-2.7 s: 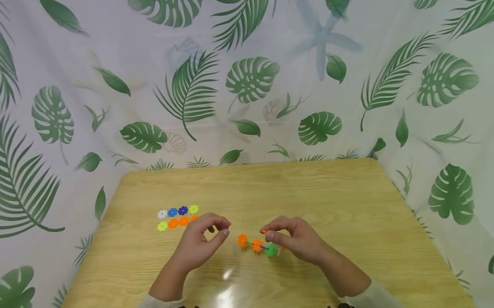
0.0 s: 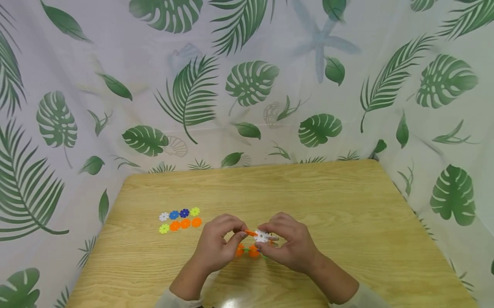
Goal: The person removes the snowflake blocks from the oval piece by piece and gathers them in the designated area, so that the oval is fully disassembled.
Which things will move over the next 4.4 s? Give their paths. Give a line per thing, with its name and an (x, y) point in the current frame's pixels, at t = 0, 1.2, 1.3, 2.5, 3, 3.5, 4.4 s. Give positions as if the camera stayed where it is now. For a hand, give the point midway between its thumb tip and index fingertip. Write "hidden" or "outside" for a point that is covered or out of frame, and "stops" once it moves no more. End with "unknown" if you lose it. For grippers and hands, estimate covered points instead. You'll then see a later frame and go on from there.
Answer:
chain of interlocked snowflake blocks: (258, 250) (282, 246) (283, 247) (277, 248) (275, 250) (274, 251) (262, 251)
orange snowflake block: (251, 233) (215, 222) (213, 224) (198, 231) stops
white snowflake block: (262, 236) (283, 227) (283, 227) (278, 230) (278, 230) (276, 232) (265, 235)
left hand: (256, 227) (223, 218) (221, 219) (207, 224) (206, 225) (205, 225) (252, 226)
right hand: (264, 230) (285, 224) (285, 224) (280, 225) (279, 227) (277, 229) (267, 232)

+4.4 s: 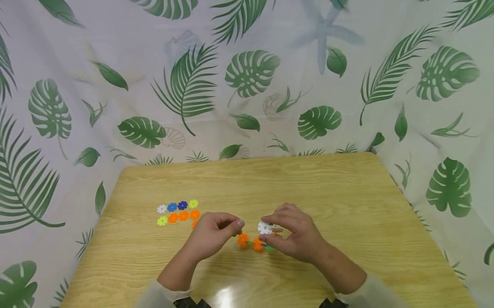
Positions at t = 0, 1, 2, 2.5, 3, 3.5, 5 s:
white snowflake block: (265, 228) (256, 228) (225, 221) (192, 219) (184, 225) stops
white snowflake block: (276, 227) (266, 226) (268, 225) (270, 226) (270, 225) (269, 223) (263, 225)
left hand: (251, 219) (260, 223) (231, 217) (202, 214) (193, 220) (193, 220) (241, 216)
right hand: (267, 224) (273, 223) (275, 221) (277, 221) (278, 221) (277, 220) (270, 221)

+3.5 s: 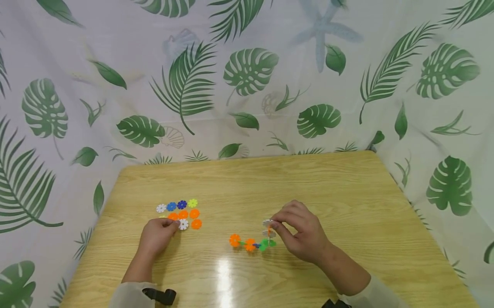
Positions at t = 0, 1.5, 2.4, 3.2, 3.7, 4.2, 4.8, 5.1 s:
white snowflake block: (268, 222) (261, 225) (254, 223) (225, 207) (209, 216) (197, 217) (181, 220) (174, 224)
orange snowflake block: (270, 230) (264, 232) (257, 231) (267, 222) stops
left hand: (192, 219) (240, 216) (258, 218) (231, 205) (216, 212) (205, 212) (190, 215) (184, 217)
right hand: (276, 219) (269, 220) (259, 226) (268, 220) stops

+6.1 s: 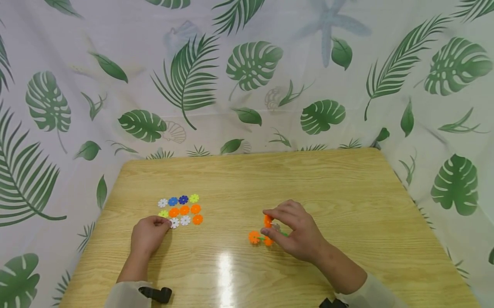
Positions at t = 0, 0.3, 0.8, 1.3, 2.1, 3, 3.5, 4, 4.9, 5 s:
chain of interlocked snowflake blocks: (268, 237) (268, 237) (269, 237) (268, 236) (273, 231) (265, 236) (268, 233) (270, 232) (282, 226) (282, 224)
orange snowflake block: (268, 221) (267, 221) (269, 221) (267, 222) (261, 226) (254, 232) (247, 227) (248, 229) (223, 215) (217, 213)
white snowflake block: hidden hidden hidden hidden hidden hidden (256, 229) (257, 232) (269, 225) (269, 223)
left hand: (183, 218) (183, 218) (183, 218) (195, 212) (245, 219) (257, 226) (252, 222) (253, 224) (230, 213) (223, 212)
right hand: (269, 217) (269, 217) (269, 217) (268, 217) (262, 221) (255, 227) (260, 227) (261, 228) (271, 222) (273, 222)

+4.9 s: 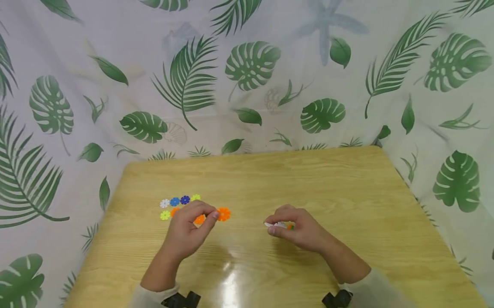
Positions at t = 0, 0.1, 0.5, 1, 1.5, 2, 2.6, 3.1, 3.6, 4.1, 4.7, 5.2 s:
chain of interlocked snowflake blocks: (283, 225) (282, 223) (281, 224) (280, 225) (281, 226) (281, 227) (281, 228) (281, 229) (279, 230) (270, 232) (266, 235) (265, 238)
orange snowflake block: (223, 214) (218, 212) (198, 217) (174, 221) (167, 224) stops
white snowflake block: (269, 224) (269, 222) (268, 222) (267, 224) (268, 224) (267, 225) (266, 226) (265, 228) (264, 227) (259, 230) (256, 234) (253, 231)
left hand: (230, 212) (224, 211) (205, 212) (184, 215) (177, 218) (175, 222) (174, 220) (173, 219) (197, 210) (249, 225) (261, 228) (258, 226)
right hand: (272, 221) (274, 221) (272, 220) (272, 220) (273, 222) (272, 223) (271, 224) (270, 225) (268, 226) (264, 228) stops

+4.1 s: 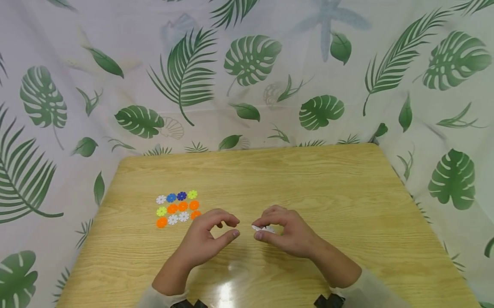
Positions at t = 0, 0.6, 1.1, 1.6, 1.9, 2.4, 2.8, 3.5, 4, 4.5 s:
white snowflake block: (257, 228) (254, 231) (251, 228) (249, 224) (248, 224) (243, 224) (222, 210) (209, 221) (201, 225) (197, 227)
left hand: (247, 222) (259, 225) (257, 223) (253, 220) (253, 220) (249, 219) (232, 208) (218, 216) (209, 220) (206, 222)
right hand: (262, 225) (259, 229) (259, 227) (260, 225) (259, 224) (257, 224) (268, 215) stops

